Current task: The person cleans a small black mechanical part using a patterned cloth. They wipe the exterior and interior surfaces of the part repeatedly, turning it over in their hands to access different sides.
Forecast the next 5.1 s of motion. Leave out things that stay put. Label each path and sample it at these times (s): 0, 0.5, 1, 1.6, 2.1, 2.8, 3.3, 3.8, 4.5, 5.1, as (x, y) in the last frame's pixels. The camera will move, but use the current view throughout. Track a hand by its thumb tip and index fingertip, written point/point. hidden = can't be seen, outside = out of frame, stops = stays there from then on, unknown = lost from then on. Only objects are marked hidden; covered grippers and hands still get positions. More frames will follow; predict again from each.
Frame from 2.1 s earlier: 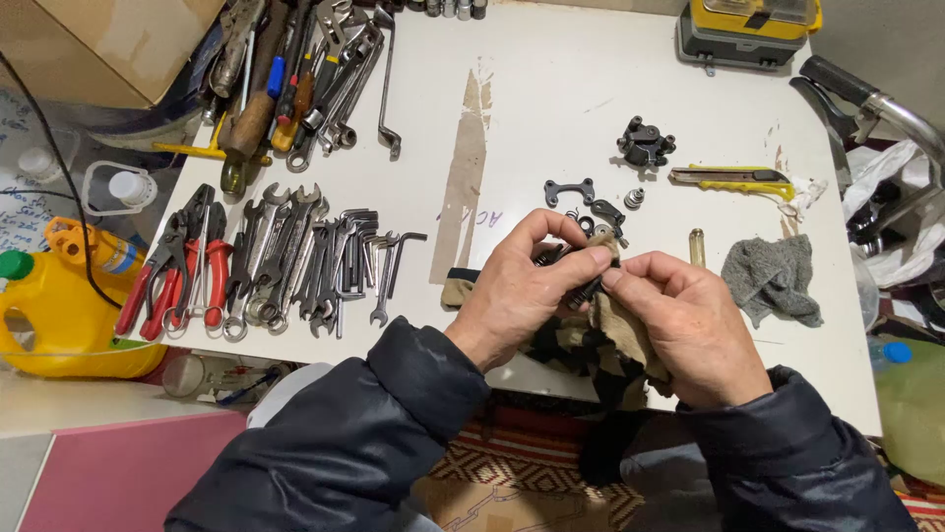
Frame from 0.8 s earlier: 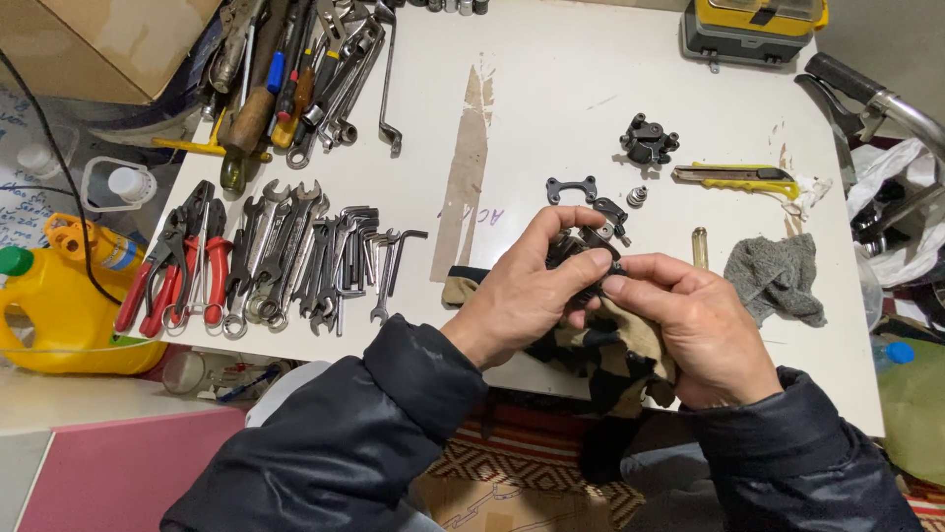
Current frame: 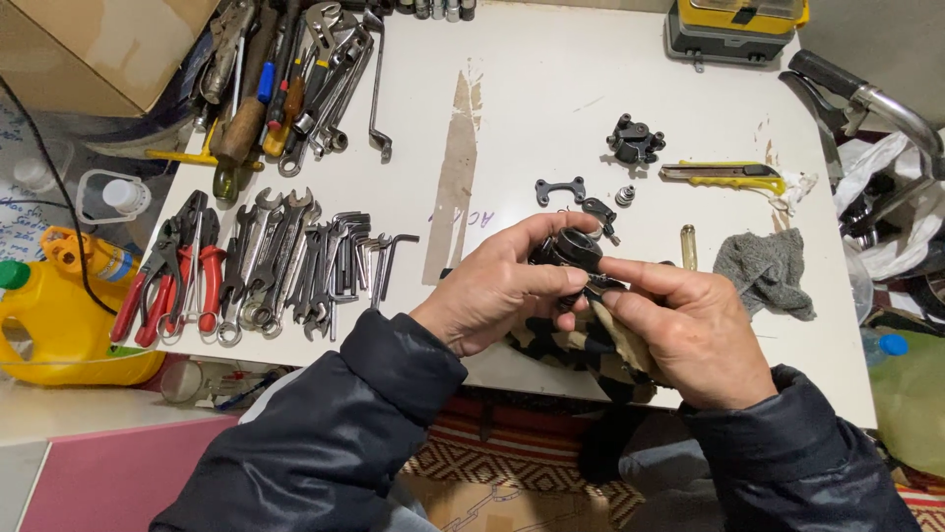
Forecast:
black brake caliper part with springs: (571, 260) (556, 244) (562, 235) (557, 233) (561, 214) (543, 213) (562, 212) (554, 228) (546, 247) (532, 221)
camouflage patterned cloth: (594, 343) (606, 307) (571, 300) (563, 284) (572, 264) (569, 254) (573, 264) (563, 255) (569, 254) (578, 243)
left hand: (582, 280)/(598, 229) (553, 218)/(576, 205) (547, 209)/(559, 199) (557, 209)/(562, 201) (555, 195)/(554, 187) (549, 197)/(544, 189) (567, 200)/(561, 187) (546, 187)/(557, 201) (554, 196)/(563, 222) (526, 168)/(540, 225)
right hand: (609, 297)/(600, 264) (663, 237)/(653, 229) (615, 257)/(611, 218) (591, 247)/(589, 214) (618, 213)/(610, 191) (612, 200)/(596, 181) (610, 194)/(600, 183) (585, 209)/(578, 193) (570, 219)/(575, 207) (603, 195)/(602, 183)

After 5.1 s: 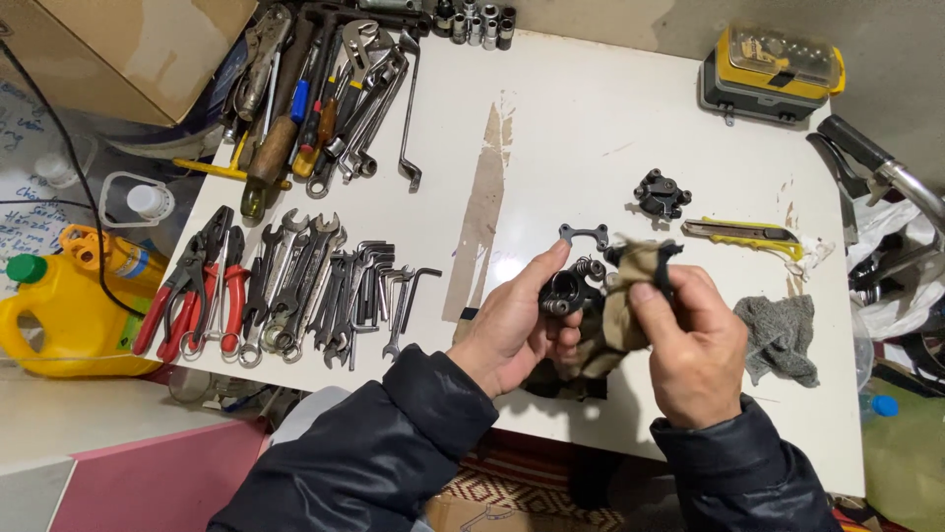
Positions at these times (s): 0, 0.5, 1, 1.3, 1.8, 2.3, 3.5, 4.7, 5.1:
black brake caliper part with springs: (565, 296) (564, 297) (566, 297) (569, 304) (565, 300) (564, 300) (571, 314) (592, 309) (589, 313)
camouflage patterned cloth: (608, 322) (588, 351) (584, 358) (585, 366) (582, 369) (566, 376) (575, 375) (612, 341) (602, 342)
left hand: (565, 245)/(573, 298) (562, 244)/(574, 301) (563, 242)/(578, 300) (569, 251)/(578, 300) (564, 249)/(571, 300) (561, 252)/(574, 282) (564, 255)/(574, 297) (588, 274)/(586, 294) (587, 274)/(588, 293)
right hand: (638, 280)/(638, 268) (597, 312)/(593, 298) (595, 311)/(596, 288) (595, 309)/(599, 312) (583, 307)/(588, 299) (582, 312)/(578, 308) (592, 307)/(587, 299) (644, 283)/(643, 271) (613, 307)/(609, 285)

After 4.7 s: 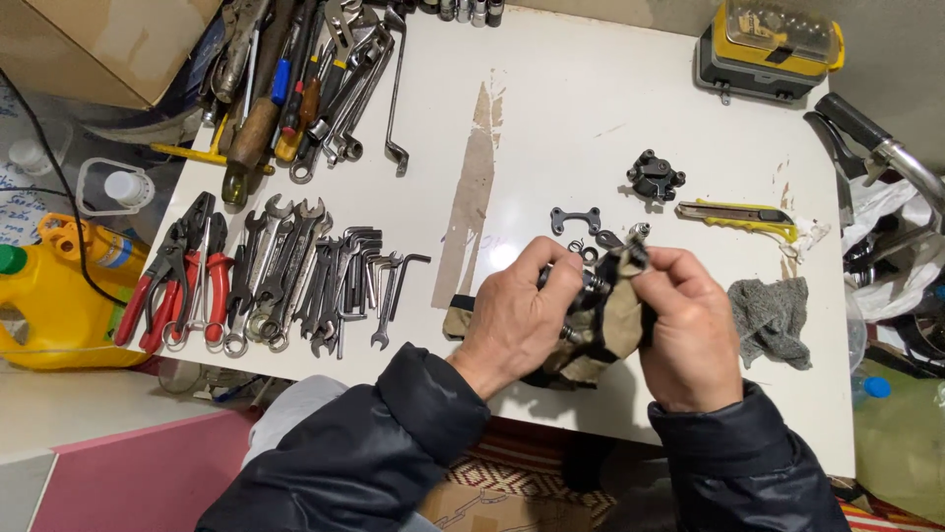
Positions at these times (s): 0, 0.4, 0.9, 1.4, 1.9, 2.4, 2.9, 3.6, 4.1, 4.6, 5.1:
black brake caliper part with springs: (580, 293) (578, 297) (577, 289) (580, 298) (583, 292) (588, 297) (593, 297) (586, 294) (586, 296) (595, 298) (602, 302)
camouflage patterned cloth: (602, 325) (591, 326) (607, 315) (605, 327) (615, 339) (602, 356) (596, 354) (588, 355) (586, 355) (598, 359) (604, 365)
left hand: (575, 256)/(575, 277) (575, 256)/(577, 277) (571, 253)/(573, 272) (579, 253)/(578, 273) (579, 257)/(581, 274) (588, 261)/(588, 277) (590, 266)/(582, 273) (585, 268)/(585, 274) (582, 267)/(584, 274) (601, 292)/(605, 277) (609, 288)/(618, 272)
right hand: (635, 265)/(634, 254) (603, 290)/(598, 268) (655, 266)/(645, 254) (639, 277)/(624, 266) (661, 287)/(642, 272) (625, 291)/(616, 284) (625, 295)/(622, 284) (618, 298)/(615, 297) (621, 297)/(616, 305) (635, 298)/(621, 311) (636, 296)/(621, 313)

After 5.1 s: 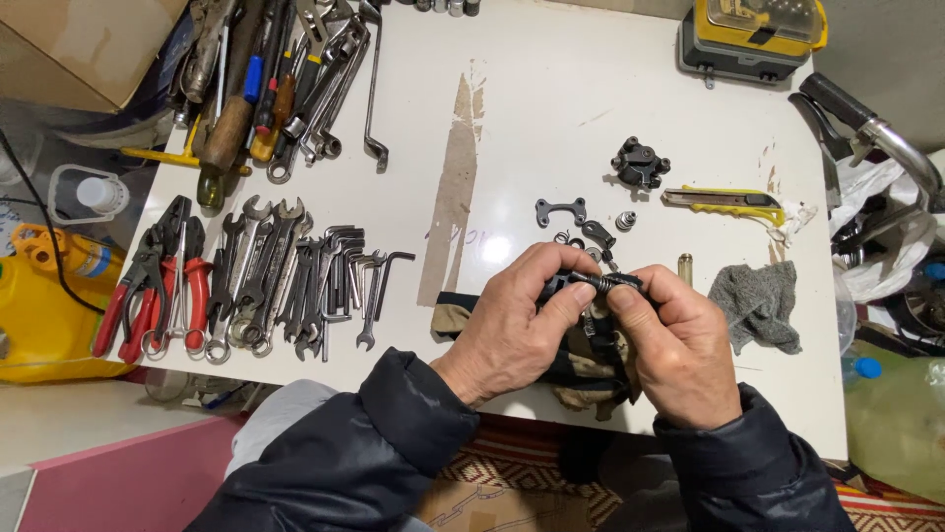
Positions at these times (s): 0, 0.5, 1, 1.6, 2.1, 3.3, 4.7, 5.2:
black brake caliper part with springs: (582, 294) (579, 295) (577, 294) (577, 295) (578, 295) (579, 300) (577, 295) (565, 276)
camouflage patterned cloth: (588, 358) (586, 356) (585, 354) (585, 353) (585, 354) (591, 362) (603, 352) (596, 337)
left hand: (588, 280)/(597, 262) (591, 288)/(598, 267) (584, 286)/(590, 270) (588, 286)/(594, 268) (578, 281)/(588, 267) (577, 260)/(591, 292) (609, 310)/(593, 255) (584, 261)/(564, 240)
right hand: (618, 286)/(603, 304) (624, 283)/(609, 294) (619, 280)/(606, 294) (617, 287)/(611, 300) (623, 273)/(608, 294) (630, 267)/(612, 292) (632, 273)/(606, 275) (639, 262)/(620, 264)

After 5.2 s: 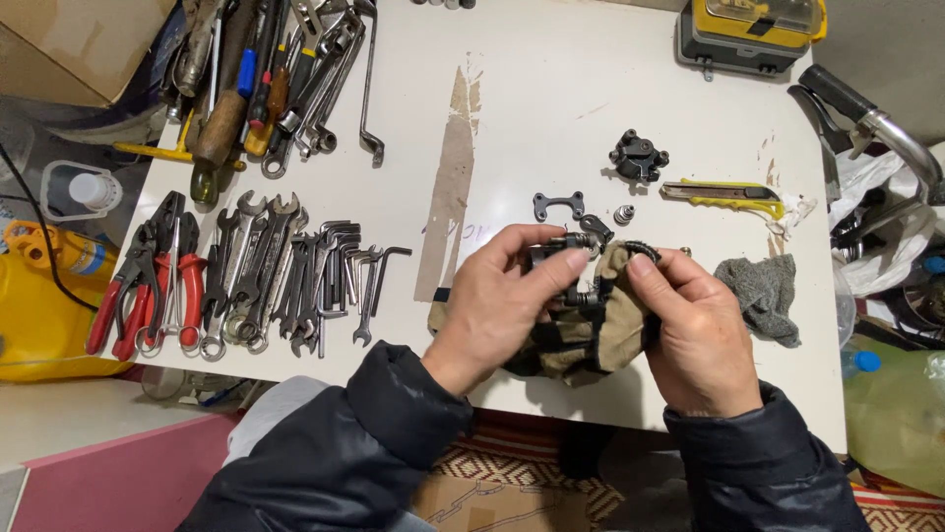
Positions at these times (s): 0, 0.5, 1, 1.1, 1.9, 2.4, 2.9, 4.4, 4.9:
black brake caliper part with springs: (563, 269) (568, 281) (570, 281) (572, 282) (580, 290) (577, 286) (555, 269) (561, 274) (581, 282)
camouflage patterned cloth: (594, 331) (586, 347) (582, 343) (575, 346) (576, 349) (572, 350) (594, 319) (593, 304) (619, 300)
left hand: (581, 253)/(561, 233) (578, 252)/(549, 256) (574, 262)/(558, 271) (575, 263)/(569, 272) (583, 275)/(577, 287) (583, 269)/(570, 280) (573, 263)/(564, 240) (578, 255)/(583, 258) (583, 258)/(585, 260)
right hand: (637, 255)/(618, 257) (608, 280)/(608, 273) (561, 323)/(606, 251) (557, 320)/(609, 248) (566, 329)/(610, 265) (568, 328)/(607, 252) (619, 296)/(621, 263) (611, 292)/(598, 267) (660, 249)/(643, 243)

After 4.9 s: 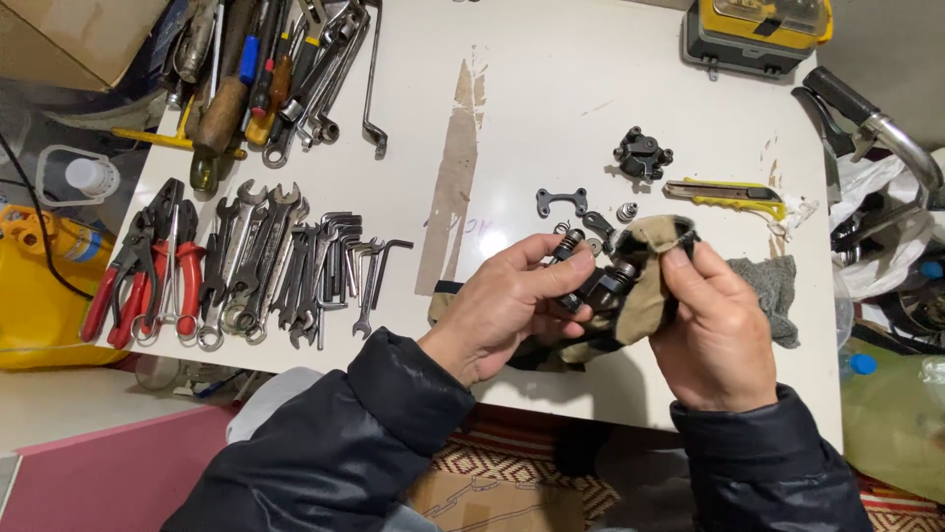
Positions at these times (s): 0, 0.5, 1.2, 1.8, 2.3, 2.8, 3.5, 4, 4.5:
black brake caliper part with springs: (591, 276) (582, 273) (589, 268) (582, 274) (574, 264) (569, 253) (571, 254) (573, 264) (585, 265)
camouflage patterned cloth: (628, 296) (610, 320) (616, 337) (602, 347) (614, 325) (549, 339) (612, 274) (623, 270) (650, 270)
left hand: (594, 252)/(594, 255) (592, 256)/(608, 253) (586, 254)/(603, 230) (594, 268)/(602, 255) (578, 251)/(569, 247) (562, 245)/(558, 218) (552, 228)/(559, 232) (568, 236)/(567, 267) (604, 286)/(599, 259)
right hand: (670, 245)/(653, 238) (613, 302)/(614, 279) (653, 268)/(658, 210) (619, 292)/(648, 321) (681, 244)/(654, 248) (544, 370)/(549, 308) (613, 276)/(618, 237) (598, 263)/(607, 234) (646, 233)/(648, 235)

